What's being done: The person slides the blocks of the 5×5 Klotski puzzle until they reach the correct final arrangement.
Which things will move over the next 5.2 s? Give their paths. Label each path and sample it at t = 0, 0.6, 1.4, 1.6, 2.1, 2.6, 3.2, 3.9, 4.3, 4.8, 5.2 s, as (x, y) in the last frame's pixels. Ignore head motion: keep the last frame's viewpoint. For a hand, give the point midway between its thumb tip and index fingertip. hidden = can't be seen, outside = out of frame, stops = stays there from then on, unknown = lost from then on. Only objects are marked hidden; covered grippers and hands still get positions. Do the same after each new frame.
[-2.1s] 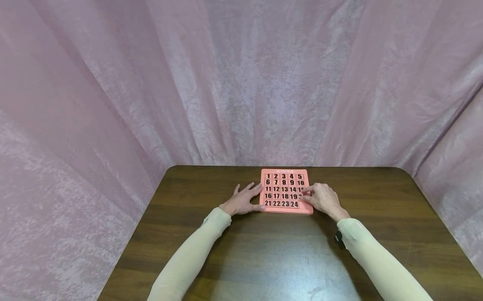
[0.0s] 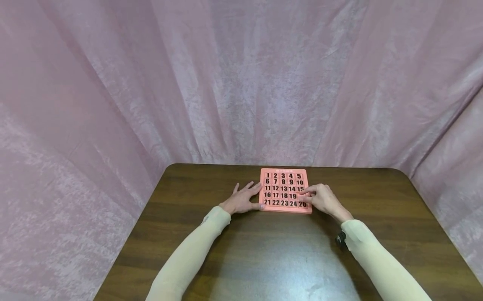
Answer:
right hand: (296, 196) (299, 187) (299, 188) (299, 187) (300, 188) (299, 193) (300, 195) (299, 194) (300, 185) (300, 181) (300, 180)

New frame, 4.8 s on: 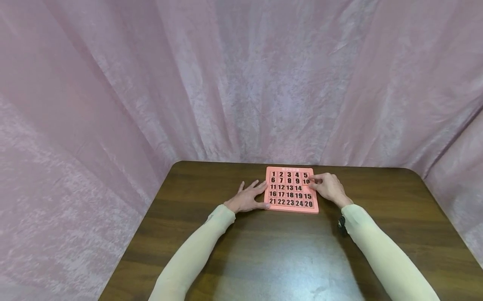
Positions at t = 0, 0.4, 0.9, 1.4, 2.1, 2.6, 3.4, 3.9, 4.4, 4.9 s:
right hand: (306, 180) (306, 180) (306, 180) (306, 183) (306, 187) (306, 188) (306, 188) (303, 185) (293, 181) (293, 179)

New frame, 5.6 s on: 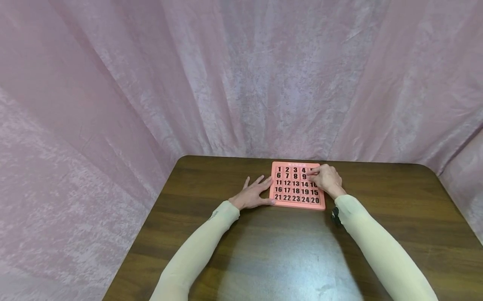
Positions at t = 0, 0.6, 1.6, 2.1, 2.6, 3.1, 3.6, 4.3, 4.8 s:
left hand: (271, 190) (272, 189) (272, 189) (272, 189) (277, 187) (299, 183) (303, 183) (308, 185) (307, 180)
right hand: (305, 175) (301, 174) (304, 176) (314, 176) (316, 173) stops

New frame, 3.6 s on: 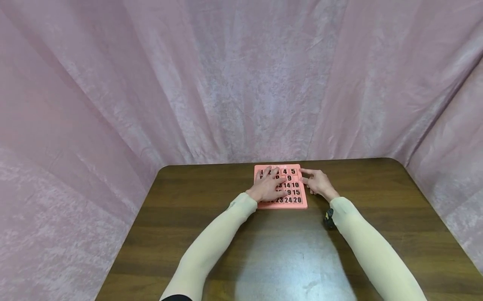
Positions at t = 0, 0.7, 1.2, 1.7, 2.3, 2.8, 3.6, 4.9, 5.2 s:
left hand: (284, 184) (290, 186) (288, 181) (287, 173) (287, 178) (287, 180) (279, 177) stops

